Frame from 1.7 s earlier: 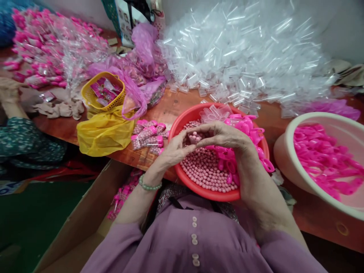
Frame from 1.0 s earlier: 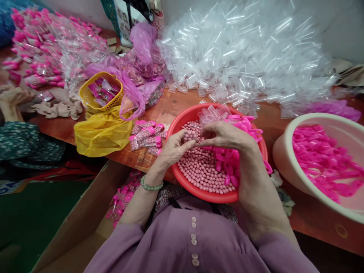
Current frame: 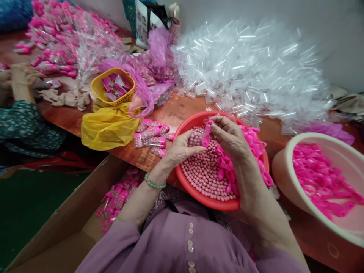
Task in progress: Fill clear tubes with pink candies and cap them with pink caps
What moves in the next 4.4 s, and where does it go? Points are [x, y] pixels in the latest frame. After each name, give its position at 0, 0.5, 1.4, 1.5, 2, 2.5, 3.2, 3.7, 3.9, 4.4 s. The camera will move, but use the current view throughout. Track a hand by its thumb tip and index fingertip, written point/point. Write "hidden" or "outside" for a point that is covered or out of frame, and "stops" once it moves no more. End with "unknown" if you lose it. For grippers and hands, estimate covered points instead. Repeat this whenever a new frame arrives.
pink plastic cap: [208, 133] [203, 134] [207, 140] [211, 135] [213, 125] [208, 127] [201, 135] [209, 136] [211, 133] [198, 131]
left hand: [209, 150]/[205, 137] [206, 146]/[201, 135] [205, 141]/[201, 134] [205, 140]/[202, 135] [208, 145]/[208, 137] [210, 147]/[209, 141] [209, 149]/[206, 145] [210, 145]/[205, 145] [207, 142]/[207, 140] [208, 145]/[206, 140]
right hand: [209, 125]/[209, 123] [203, 134]/[203, 129] [204, 142]/[198, 137] [205, 137]/[203, 132] [211, 124]/[215, 122] [206, 129]/[208, 123] [201, 135]/[200, 129] [208, 136]/[207, 133] [209, 134]/[209, 131] [198, 131]/[200, 128]

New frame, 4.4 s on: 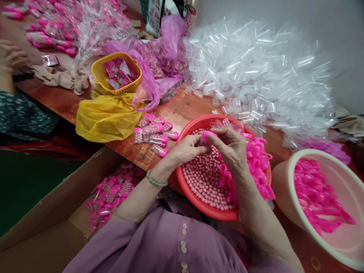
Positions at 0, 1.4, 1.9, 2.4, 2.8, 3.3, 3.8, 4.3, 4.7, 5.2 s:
clear tube of pink candies: [202, 142] [200, 147] [197, 149] [192, 141] [149, 127] hidden hidden hidden hidden hidden
pink plastic cap: [208, 136] [203, 136] [200, 138] [195, 131] [158, 119] hidden hidden hidden hidden hidden
clear tube of pink candies: hidden hidden hidden hidden [217, 134] [202, 134] [197, 138] [199, 141] [195, 140] [205, 144]
left hand: [215, 152]/[213, 145] [211, 137]/[208, 147] [201, 130]/[202, 138] [188, 115]/[192, 136] [159, 115]/[155, 120] [200, 136]/[206, 137] [196, 133]/[202, 134] [198, 132]/[202, 134] [197, 128]/[200, 132] [212, 153]/[214, 139]
right hand: [208, 135]/[210, 132] [195, 150]/[200, 132] [191, 152]/[197, 133] [196, 146]/[199, 127] [219, 135]/[218, 136] [205, 136]/[203, 134] [196, 146]/[197, 139] unknown

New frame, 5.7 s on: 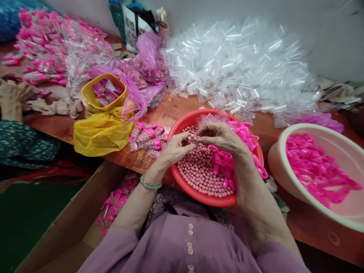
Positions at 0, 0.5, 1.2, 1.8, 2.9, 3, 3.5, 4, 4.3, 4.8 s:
pink plastic cap: hidden hidden hidden hidden [221, 140] [213, 140] [208, 139] [203, 148] [201, 150] [207, 139]
left hand: [199, 147]/[197, 143] [204, 149]/[204, 140] [202, 147]/[198, 143] [201, 151]/[197, 143] [202, 152]/[200, 143] [201, 150]/[200, 142] [204, 148]/[199, 146] [207, 152]/[198, 152] [205, 155]/[199, 151] [184, 120]/[203, 137]
right hand: [195, 141]/[197, 137] [193, 146]/[194, 140] [198, 133]/[200, 130] [214, 162]/[210, 161] [218, 141]/[219, 137] [216, 137]/[218, 132] [213, 131]/[214, 131] [201, 142]/[199, 139] [198, 145]/[196, 142] [206, 137]/[205, 131]

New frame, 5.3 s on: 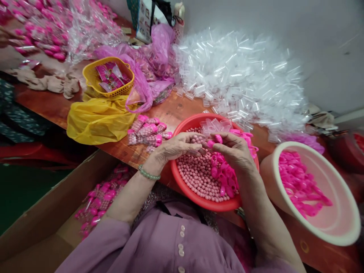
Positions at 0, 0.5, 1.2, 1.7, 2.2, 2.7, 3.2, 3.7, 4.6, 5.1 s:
clear tube of pink candies: [198, 140] [197, 140] [196, 142] [199, 142] [197, 145] [197, 144] [197, 142] [195, 141] [204, 134] [194, 145]
pink plastic cap: [215, 140] [211, 139] [203, 135] [210, 135] [201, 134] [201, 133] [199, 133] [197, 131] [211, 125] [197, 134]
left hand: [205, 147]/[209, 140] [205, 150]/[205, 144] [205, 149]/[204, 147] [205, 152]/[205, 146] [201, 145]/[205, 150] [199, 144]/[203, 148] [202, 148]/[203, 146] [201, 141]/[201, 140] [191, 115]/[208, 135] [196, 123]/[205, 131]
right hand: [209, 145]/[211, 136] [212, 140]/[210, 132] [203, 136]/[204, 131] [209, 136]/[211, 131] [200, 135]/[203, 131] [201, 133]/[204, 130] [199, 132]/[203, 132] [188, 147]/[196, 125] [195, 140]/[210, 118] [187, 148]/[192, 128]

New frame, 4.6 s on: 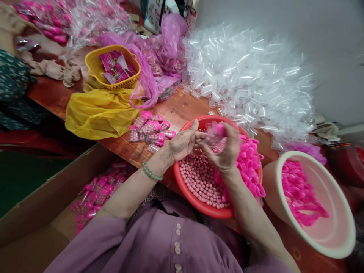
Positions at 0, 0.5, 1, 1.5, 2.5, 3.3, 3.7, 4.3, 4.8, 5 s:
clear tube of pink candies: [212, 138] [200, 148] hidden hidden hidden hidden hidden hidden hidden hidden
pink plastic cap: [220, 130] [203, 137] hidden hidden hidden hidden hidden hidden hidden hidden
clear tube of pink candies: hidden hidden hidden [221, 134] [203, 135] [202, 137] [202, 143] [207, 146] [211, 148] [211, 149]
left hand: [200, 117]/[216, 139] [203, 125]/[212, 135] unknown
right hand: [201, 143]/[220, 122] [192, 151]/[199, 130] [192, 158]/[191, 140] [217, 135]/[218, 130] [206, 141]/[204, 133] [198, 150]/[192, 152] unknown

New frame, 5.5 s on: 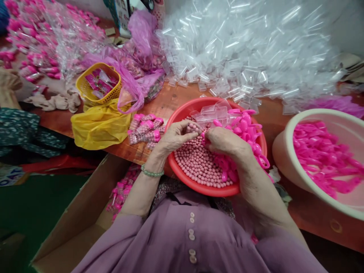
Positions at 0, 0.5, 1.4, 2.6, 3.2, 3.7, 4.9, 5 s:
clear tube of pink candies: [194, 128] [191, 126] [190, 133] [184, 123] [185, 122] [183, 119] [191, 123] [193, 125]
pink plastic cap: [204, 136] [202, 134] [198, 126] [201, 114] [205, 133] hidden [201, 113] [204, 113]
left hand: [203, 135]/[200, 130] [199, 135]/[196, 126] [196, 135]/[197, 134] [198, 131]/[191, 126] [200, 128]/[191, 123] [193, 123]/[192, 119] [203, 131]/[200, 130] [202, 132]/[200, 130]
right hand: [210, 143]/[207, 143] [202, 142]/[198, 141] [197, 127]/[196, 124] [199, 111]/[204, 108] [202, 134]/[198, 120] unknown

